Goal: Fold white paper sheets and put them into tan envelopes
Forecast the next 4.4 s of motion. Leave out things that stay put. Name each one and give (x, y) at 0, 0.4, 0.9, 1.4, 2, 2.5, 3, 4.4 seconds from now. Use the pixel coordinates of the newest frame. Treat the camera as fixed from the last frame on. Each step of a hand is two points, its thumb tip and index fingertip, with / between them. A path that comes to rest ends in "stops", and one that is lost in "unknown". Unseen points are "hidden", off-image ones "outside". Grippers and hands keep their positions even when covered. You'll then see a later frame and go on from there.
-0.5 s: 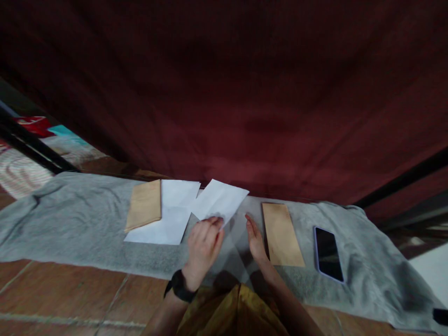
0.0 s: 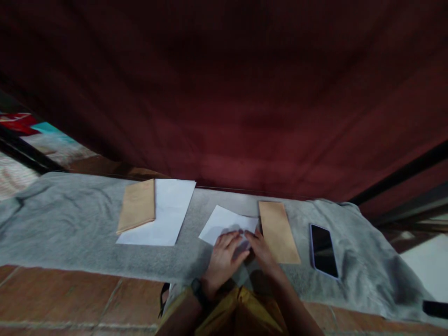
left hand: (244, 250)/(243, 239) (212, 227)/(206, 219) (209, 230)/(207, 227) (208, 230)/(208, 219) (222, 235)/(218, 220) (219, 236)/(218, 221) (211, 236)/(206, 219) (211, 253)/(207, 235)
right hand: (246, 232)/(241, 228) (246, 226)/(244, 224) (250, 225)/(250, 213) (229, 236)/(229, 223) (237, 231)/(239, 218) (227, 234)/(226, 221) (231, 232)/(233, 219) (234, 234)/(238, 219)

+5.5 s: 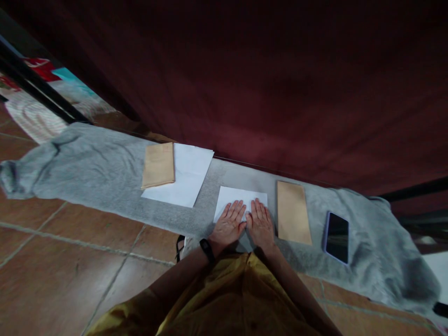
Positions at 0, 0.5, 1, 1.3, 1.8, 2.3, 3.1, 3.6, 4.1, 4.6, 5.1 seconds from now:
left hand: (244, 223)/(246, 208) (245, 223)/(246, 207) (244, 222)/(246, 206) (239, 223)/(244, 207) (236, 228)/(236, 210) (231, 227)/(223, 209) (238, 225)/(244, 208) (237, 220)/(237, 203) (232, 218)/(228, 201) (236, 218)/(236, 201) (239, 215)/(243, 200)
right hand: (249, 217)/(252, 202) (250, 217)/(257, 203) (252, 219)/(261, 205) (243, 227)/(248, 210) (244, 230)/(249, 213) (251, 229)/(260, 213) (243, 223)/(245, 207) (248, 220)/(254, 205) (252, 219)/(263, 206) (249, 219)/(254, 204) (245, 214)/(247, 201)

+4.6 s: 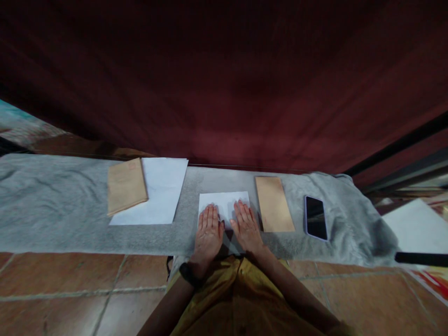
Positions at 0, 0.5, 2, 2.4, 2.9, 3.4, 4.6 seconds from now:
left hand: (219, 224)/(216, 207) (223, 220)/(223, 204) (223, 214)/(223, 200) (222, 211)/(224, 196) (220, 209)/(217, 195) (217, 208)/(208, 195) (217, 209)/(205, 197)
right hand: (232, 222)/(235, 205) (228, 217)/(228, 205) (229, 211)/(229, 200) (225, 208)/(226, 197) (231, 207)/(234, 194) (236, 206)/(242, 194) (229, 216)/(234, 201)

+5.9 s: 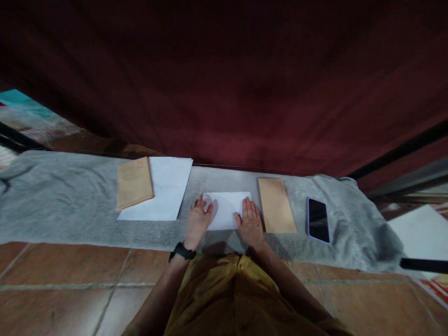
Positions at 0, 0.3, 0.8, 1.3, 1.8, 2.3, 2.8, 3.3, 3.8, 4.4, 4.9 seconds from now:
folded white paper sheet: (227, 211) (226, 210) (217, 210) (222, 211) (228, 203) (228, 207) stops
left hand: (210, 205)/(204, 196) (208, 208)/(207, 208) (200, 220)/(194, 221) (220, 231)/(219, 232) (207, 216)/(204, 206) (212, 214)/(209, 203) (213, 214)/(213, 207) (229, 226)/(234, 210) (226, 229)/(226, 211) (222, 228)/(214, 212) (246, 224)/(242, 207)
right hand: (237, 215)/(244, 201) (237, 215)/(244, 201) (236, 222)/(228, 207) (240, 227)/(228, 216) (242, 217)/(240, 216) (244, 213)/(247, 200) (244, 215)/(246, 204) (230, 222)/(231, 208) (232, 228)/(234, 212) (237, 228)/(244, 211) (244, 229)/(243, 211)

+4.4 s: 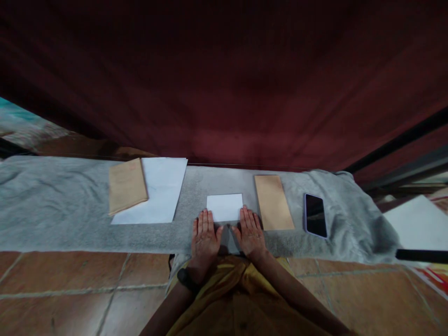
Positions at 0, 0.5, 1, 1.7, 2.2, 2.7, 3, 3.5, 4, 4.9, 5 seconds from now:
left hand: (220, 228)/(211, 212) (243, 223)/(239, 206) (227, 214)/(222, 200) (224, 215)/(221, 200) (219, 211)/(212, 199) (232, 212)/(231, 199) (226, 213)/(227, 198) (221, 211)/(218, 197) (215, 211)/(208, 197) (233, 225)/(235, 209) (234, 225)/(235, 210)
right hand: (234, 227)/(241, 210) (242, 227)/(240, 210) (237, 224)/(241, 209) (229, 212)/(232, 198) (234, 211)/(240, 197) (238, 211)/(240, 198) (231, 209)/(232, 197) (232, 210)/(236, 197) (236, 211)/(240, 197) (235, 222)/(236, 206) (235, 222)/(237, 206)

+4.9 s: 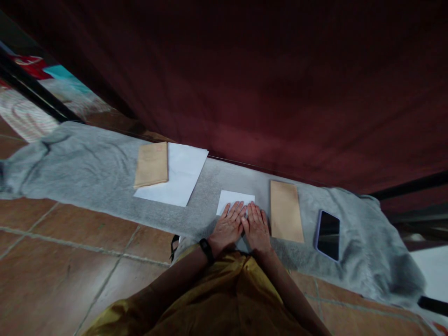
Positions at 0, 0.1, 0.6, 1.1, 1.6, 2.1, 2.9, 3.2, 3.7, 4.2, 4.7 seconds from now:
left hand: (242, 223)/(247, 208) (243, 224)/(247, 209) (228, 213)/(227, 198) (254, 224)/(256, 210) (256, 211)/(257, 197) (253, 219)/(257, 206) (236, 234)/(240, 217) (236, 235)/(240, 219) (239, 219)/(242, 206) (237, 208)/(237, 194) (236, 210)/(230, 193)
right hand: (244, 220)/(248, 206) (245, 220)/(249, 206) (245, 221)/(252, 207) (247, 230)/(249, 215) (249, 232)/(247, 220) (252, 233)/(247, 220) (246, 228)/(243, 215) (240, 220)/(241, 206) (245, 212)/(246, 199) (246, 209)/(251, 197) (248, 209)/(254, 197)

